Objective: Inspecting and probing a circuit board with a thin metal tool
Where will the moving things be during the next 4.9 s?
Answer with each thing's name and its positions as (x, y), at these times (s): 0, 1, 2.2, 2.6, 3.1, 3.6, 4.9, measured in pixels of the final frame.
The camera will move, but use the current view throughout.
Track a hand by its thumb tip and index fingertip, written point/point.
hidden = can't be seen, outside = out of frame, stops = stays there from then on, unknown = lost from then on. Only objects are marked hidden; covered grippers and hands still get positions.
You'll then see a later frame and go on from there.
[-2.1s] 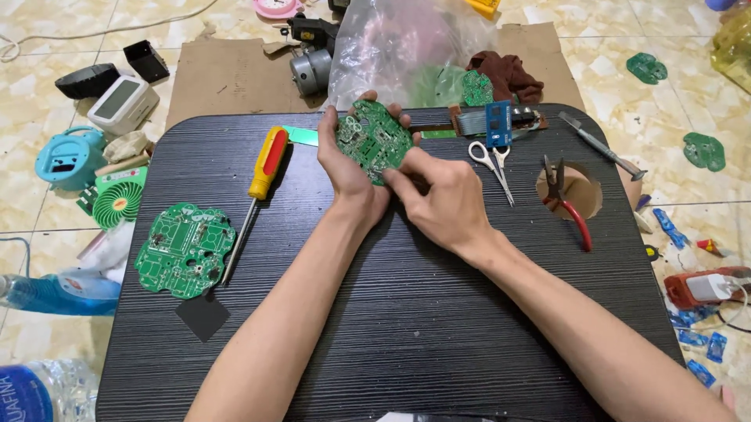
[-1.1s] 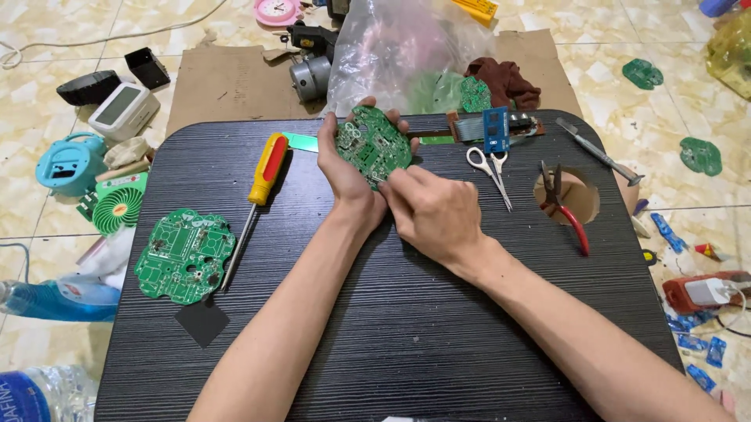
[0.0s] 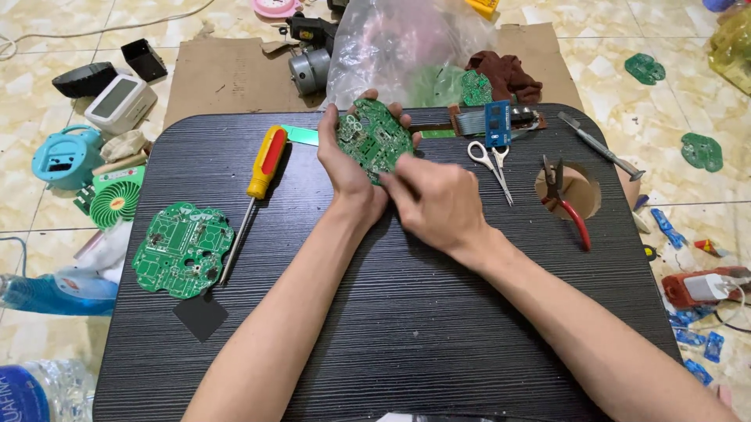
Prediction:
thin metal tweezers: (406, 185) (410, 179) (409, 184) (404, 192) (407, 187) (406, 187) (426, 168)
right hand: (383, 177)/(403, 188) (387, 171)/(403, 183) (385, 178)/(398, 186) (383, 181)/(395, 195) (383, 179)/(403, 190) (385, 182)/(399, 192) (400, 157)/(411, 169)

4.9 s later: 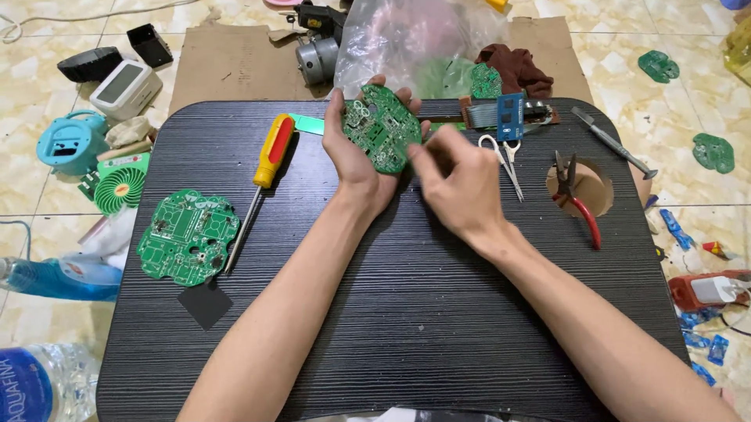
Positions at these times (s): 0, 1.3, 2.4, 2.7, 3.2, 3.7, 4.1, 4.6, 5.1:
green rounded circuit board: (381, 128) (363, 122) (381, 121) (383, 121) (383, 122) (382, 122) (383, 123) (390, 125) (380, 122)
thin metal tweezers: (438, 161) (454, 141) (427, 167) (429, 164) (424, 171) (422, 172) (421, 168) (433, 164) (425, 176)
left hand: (336, 93)/(382, 81) (319, 90)/(354, 75) (337, 89)/(386, 78) (337, 88)/(386, 76) (340, 87)/(391, 74) (340, 86)/(393, 76) (345, 83)/(397, 76) (354, 87)/(407, 83) (336, 95)/(388, 78)
right hand: (412, 148)/(423, 161) (453, 87)/(445, 105) (408, 163)/(402, 152) (411, 160)/(418, 163) (401, 167)/(418, 171) (401, 168)/(412, 167) (405, 168)/(418, 169) (405, 157)/(419, 162) (402, 165)/(417, 177)

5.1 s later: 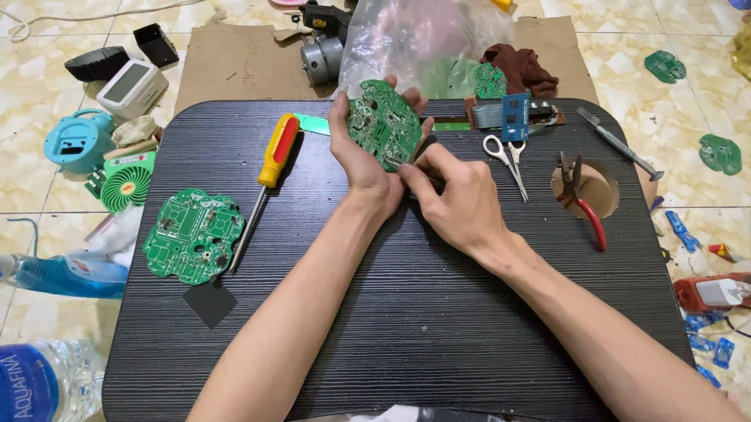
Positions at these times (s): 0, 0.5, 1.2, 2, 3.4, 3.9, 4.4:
right hand: (405, 169)/(420, 180) (407, 162)/(412, 179) (400, 178)/(413, 191) (403, 169)/(413, 183) (404, 173)/(404, 179) (403, 171)/(407, 177) (406, 178)/(406, 193)

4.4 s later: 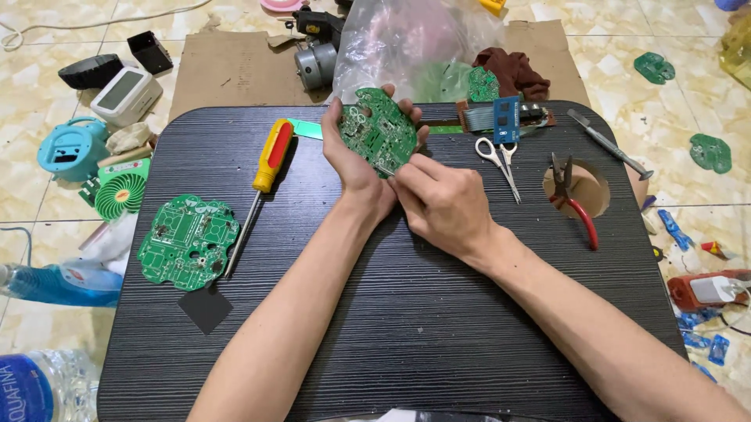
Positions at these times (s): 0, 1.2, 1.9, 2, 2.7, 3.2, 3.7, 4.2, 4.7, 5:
thin metal tweezers: (408, 188) (420, 175) (419, 176) (417, 180) (410, 187) (412, 185) (413, 184) stops
right hand: (398, 178)/(398, 193) (395, 171)/(404, 177) (395, 168)/(406, 177) (392, 172)/(405, 180) (394, 177)/(401, 191) (392, 178)/(402, 189) stops

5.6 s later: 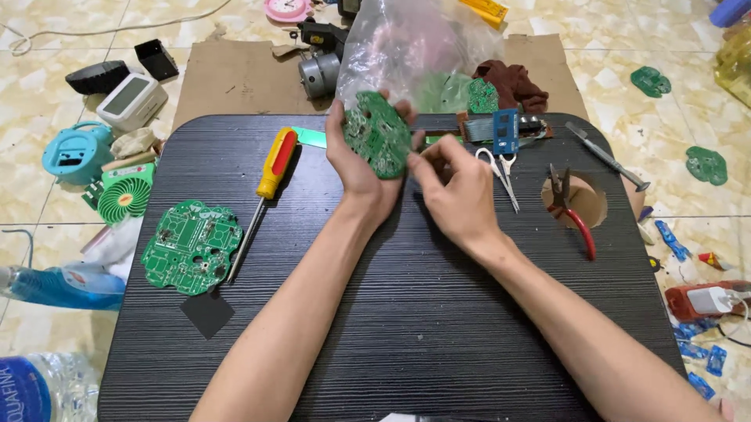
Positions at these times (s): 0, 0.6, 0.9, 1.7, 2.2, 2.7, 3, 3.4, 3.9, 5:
green rounded circuit board: (377, 134) (350, 127) (367, 130) (380, 131) (384, 130) (382, 132) (382, 133) (379, 133) (379, 133) (390, 137)
thin metal tweezers: (434, 163) (417, 142) (420, 164) (416, 175) (421, 179) (416, 177) stops
left hand: (334, 106)/(384, 91) (305, 106)/(354, 86) (322, 104)/(375, 92) (342, 96)/(402, 89) (354, 96)/(410, 90) (353, 98)/(405, 95) (354, 98)/(406, 97) (345, 101)/(398, 92) (344, 102)/(394, 95) (371, 92)/(417, 107)
right hand: (412, 157)/(419, 163) (432, 116)/(426, 131) (408, 168)/(422, 171) (402, 169)/(420, 178) (401, 170)/(428, 178) (398, 170)/(424, 176) (397, 170)/(421, 174) (397, 168)/(414, 175) (399, 164)/(415, 175) (398, 173)/(416, 181)

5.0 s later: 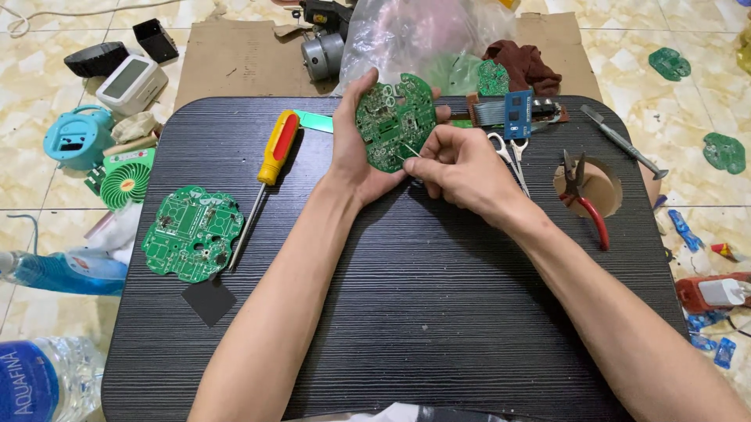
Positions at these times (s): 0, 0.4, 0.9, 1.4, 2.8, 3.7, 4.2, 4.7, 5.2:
green rounded circuit board: (395, 122) (398, 123) (392, 117) (396, 120) (395, 121) (382, 114) stops
left hand: (375, 73)/(424, 89) (379, 72)/(427, 90) (363, 74)/(424, 83) (368, 76)/(428, 87) (368, 77)/(423, 87) (341, 77)/(401, 69) (342, 75)/(399, 70) (342, 77)/(399, 72) (347, 75)/(408, 72)
right hand: (403, 161)/(423, 169) (403, 163)/(427, 170) (402, 156)/(425, 168) (402, 158)/(424, 169) (401, 156)/(424, 169) (414, 149)/(427, 152) (415, 161)/(410, 159) (418, 154)/(414, 154) (413, 154)/(415, 149)

